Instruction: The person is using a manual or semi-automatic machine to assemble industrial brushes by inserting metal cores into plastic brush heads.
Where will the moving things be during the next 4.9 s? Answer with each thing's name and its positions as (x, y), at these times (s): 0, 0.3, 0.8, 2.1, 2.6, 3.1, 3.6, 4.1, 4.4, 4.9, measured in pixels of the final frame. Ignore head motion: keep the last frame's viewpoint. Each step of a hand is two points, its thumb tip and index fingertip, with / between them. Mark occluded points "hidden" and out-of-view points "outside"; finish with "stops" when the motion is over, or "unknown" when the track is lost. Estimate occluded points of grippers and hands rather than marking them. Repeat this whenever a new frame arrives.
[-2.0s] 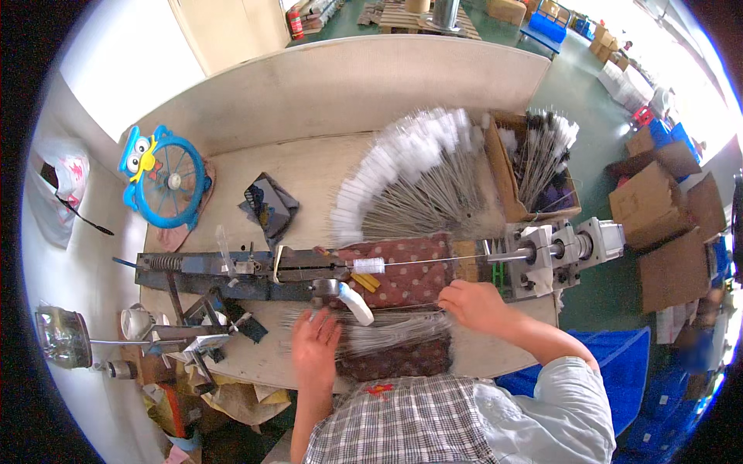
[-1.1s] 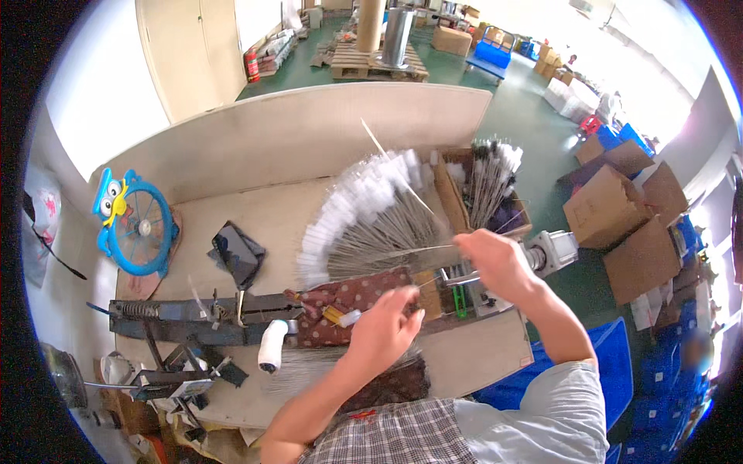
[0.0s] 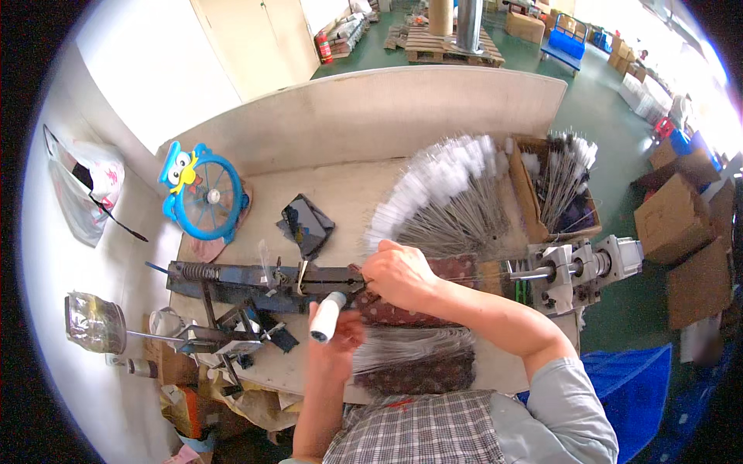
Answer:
white-wrapped clamp lever: (326, 317) (379, 315) (364, 310) (319, 316) stops
small yellow bristle clip: (388, 294) (387, 295) (384, 295) (436, 292) (392, 268) (395, 278) (390, 277) stops
tuft of white bristles: hidden hidden hidden (436, 287) (387, 279) (375, 279) (385, 278) (377, 282) stops
left hand: (312, 305)/(349, 314) (382, 313)/(372, 325) (381, 317)/(371, 319) (425, 291)/(430, 287) (378, 289)/(383, 291) (355, 285)/(382, 279) (375, 290)/(377, 284) (379, 290)/(380, 287) (377, 289)/(381, 286) (383, 290)/(384, 285)
right hand: (373, 284)/(376, 281) (376, 284)/(381, 279) (397, 305)/(389, 286) (450, 290)/(444, 279) (404, 277)/(404, 264) (393, 288)/(394, 272) (395, 297)/(388, 282) (399, 296)/(393, 281) (399, 296)/(391, 279) (404, 297)/(398, 278)

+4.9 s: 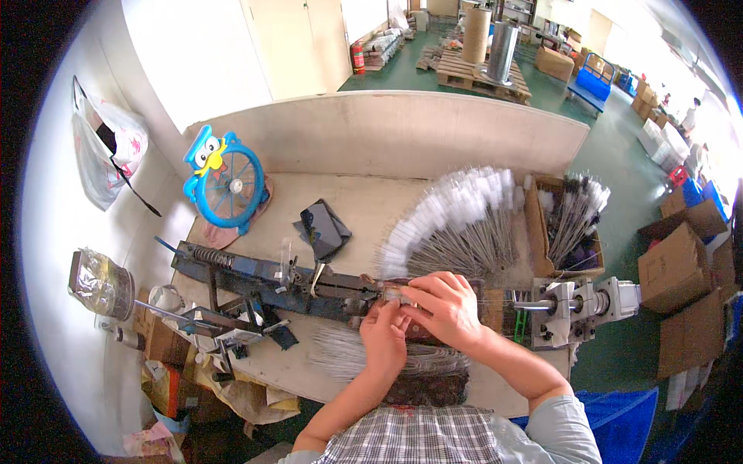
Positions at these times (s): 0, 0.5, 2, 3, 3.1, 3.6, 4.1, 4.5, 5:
white-wrapped clamp lever: (331, 317) (331, 317) (331, 317) (331, 317) (331, 317) (331, 317) (331, 317) (330, 317) (395, 325)
small yellow bristle clip: (395, 292) (394, 291) (400, 308) (400, 308) (400, 308) (400, 308) hidden hidden hidden
metal brush core wire: (447, 298) (447, 298) (447, 298) (447, 298) (447, 298) (460, 281) hidden hidden hidden
metal brush core wire: hidden hidden (421, 345) (517, 276) (535, 232) (494, 282) (444, 301) (444, 300) (456, 295)
tuft of white bristles: (392, 296) (391, 293) (419, 298) (419, 298) (419, 298) hidden hidden hidden hidden
left hand: (392, 302)/(393, 298) (393, 302)/(392, 295) (203, 361)/(214, 359) (332, 331)/(362, 340) (398, 338)/(416, 352) (477, 289)/(476, 286) (378, 344)/(376, 335) (312, 309)/(339, 307) (386, 318)/(388, 316)
right hand: (411, 311)/(409, 293) (410, 309)/(408, 292) (467, 351)/(467, 344) (555, 310)/(544, 293) (560, 293)/(553, 278) (506, 286)/(504, 281) (389, 309)/(395, 303) (390, 295)/(391, 293) (417, 307)/(417, 303)

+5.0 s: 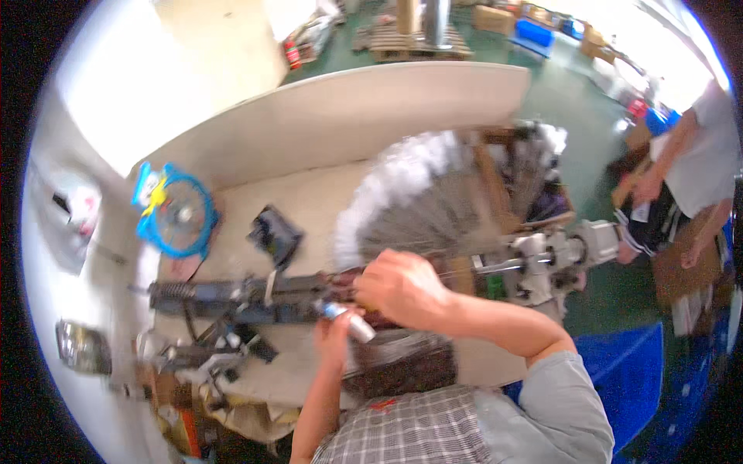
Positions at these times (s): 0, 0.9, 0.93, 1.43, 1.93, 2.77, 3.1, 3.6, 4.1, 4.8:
white-wrapped clamp lever: (352, 322) (336, 325) (336, 325) (336, 325) (336, 325) hidden hidden hidden hidden hidden
small yellow bristle clip: hidden (368, 322) (367, 319) (391, 279) (395, 279) (356, 284) (349, 285) (338, 288) (339, 289) (348, 289)
metal brush core wire: (409, 276) (395, 283) stops
tuft of white bristles: hidden hidden hidden (279, 347) (388, 290) (344, 291) (341, 291) (340, 293) (341, 293) (349, 291)
left hand: (348, 314)/(351, 311) (238, 354)/(247, 354) (239, 355)/(248, 355) (277, 353)/(283, 351) (388, 293)/(394, 291) (331, 293)/(355, 291) (338, 300)/(346, 292) (345, 299)/(343, 292) (338, 301)/(343, 294) (348, 294)/(345, 288)
right hand: (370, 298)/(369, 294) (379, 329)/(374, 317) (382, 326)/(374, 314) (402, 284)/(400, 271) (404, 281)/(397, 274) (355, 295)/(356, 281) (355, 300)/(348, 278) (361, 301)/(353, 287) (362, 304)/(354, 287) (382, 307)/(378, 295)

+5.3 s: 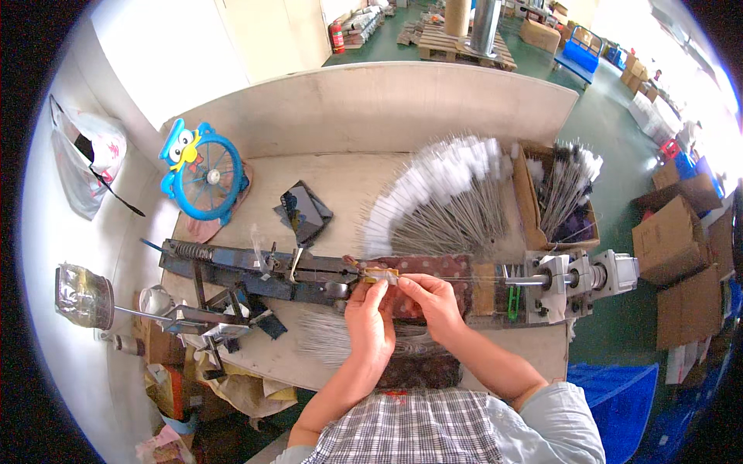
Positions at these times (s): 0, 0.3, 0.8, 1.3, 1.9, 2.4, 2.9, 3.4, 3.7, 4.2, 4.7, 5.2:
small yellow bristle clip: (378, 276) (382, 276) (374, 274) (373, 275) (375, 273) (374, 273) (378, 273) (377, 272) (381, 275) (380, 283) (392, 301) (392, 301)
tuft of white bristles: (387, 277) (386, 277) (375, 277) (372, 277) (375, 277) (369, 278) (374, 277) (373, 276) (376, 275) (395, 276) stops
left hand: (379, 283)/(378, 274) (375, 282)/(379, 274) (373, 284)/(378, 274) (373, 286)/(375, 277) (364, 283)/(373, 277) (355, 284)/(372, 278) (378, 283)/(378, 276) (377, 281)/(377, 275) (350, 281)/(373, 270) (352, 288)/(373, 279) (196, 358)/(208, 356) (295, 336)/(303, 330)
right hand: (403, 279)/(396, 280) (407, 286)/(401, 288) (399, 295)/(389, 274) (395, 291)/(389, 272) (394, 290)/(389, 275) (388, 287)/(382, 266) (398, 292)/(397, 275) (399, 290)/(397, 276) (411, 287)/(412, 274) (417, 290)/(415, 280) (447, 332)/(450, 329) (467, 329)/(466, 323)

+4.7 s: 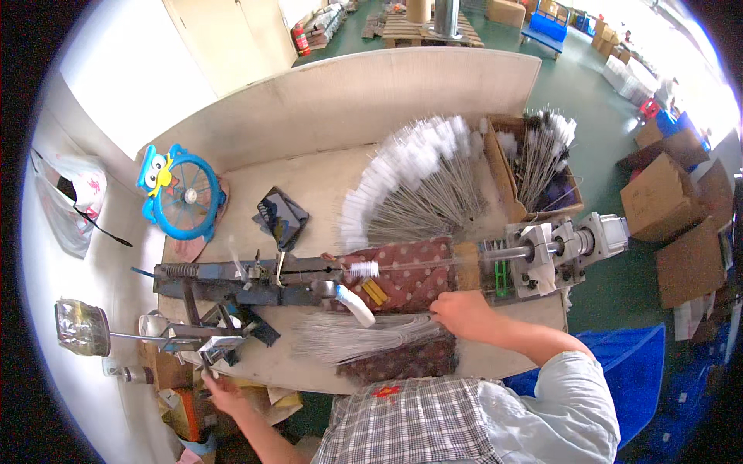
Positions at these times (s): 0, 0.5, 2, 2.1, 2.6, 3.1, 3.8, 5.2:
white-wrapped clamp lever: (354, 305) (354, 305) (354, 305) (354, 305) (354, 305) (322, 314) (352, 305) (335, 295)
small yellow bristle clip: (374, 292) (374, 292) (374, 292) (374, 292) (374, 292) (374, 292) (372, 293) (398, 262)
metal brush core wire: hidden (399, 311) (403, 264) (414, 253) (417, 268) (402, 262) stops
left hand: (201, 377)/(212, 373) (289, 341)/(296, 334) (422, 297)/(409, 269) (392, 271)/(403, 257) (394, 253)/(423, 270) (331, 304)/(362, 306) (358, 294)/(358, 290) (371, 284)/(379, 284)
right hand: (437, 317)/(439, 314) (456, 312)/(454, 306) (432, 260)/(433, 256) (439, 249)/(438, 246) (473, 267)/(470, 257) (354, 274)/(353, 272) (393, 300)/(384, 288) (409, 265)/(404, 252)

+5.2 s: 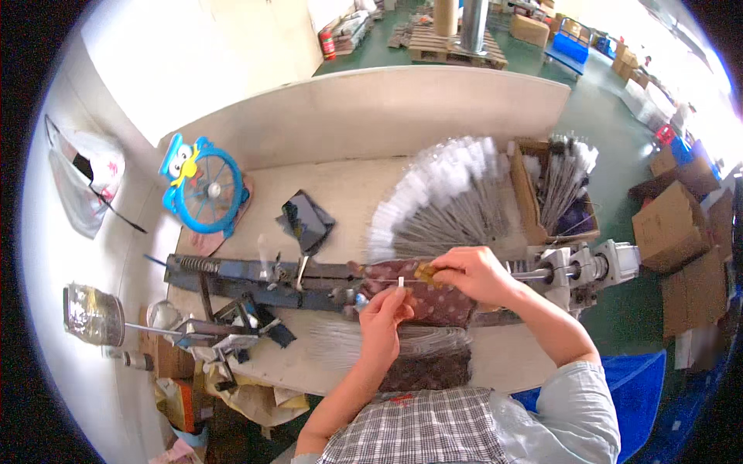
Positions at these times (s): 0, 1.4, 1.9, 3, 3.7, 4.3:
small yellow bristle clip: (427, 275) hidden (386, 278) (381, 275) stops
tuft of white bristles: (401, 282) (379, 280) stops
left hand: (398, 294)/(406, 294) (358, 286)/(382, 279) (380, 286)/(379, 283) (384, 285)/(383, 281) (369, 285)/(380, 281) (362, 287)/(379, 279)
right hand: (439, 279)/(434, 265) (385, 293)/(383, 271) (407, 290)/(401, 277) (404, 290)/(400, 274) (400, 291)/(394, 277) (394, 293)/(389, 275)

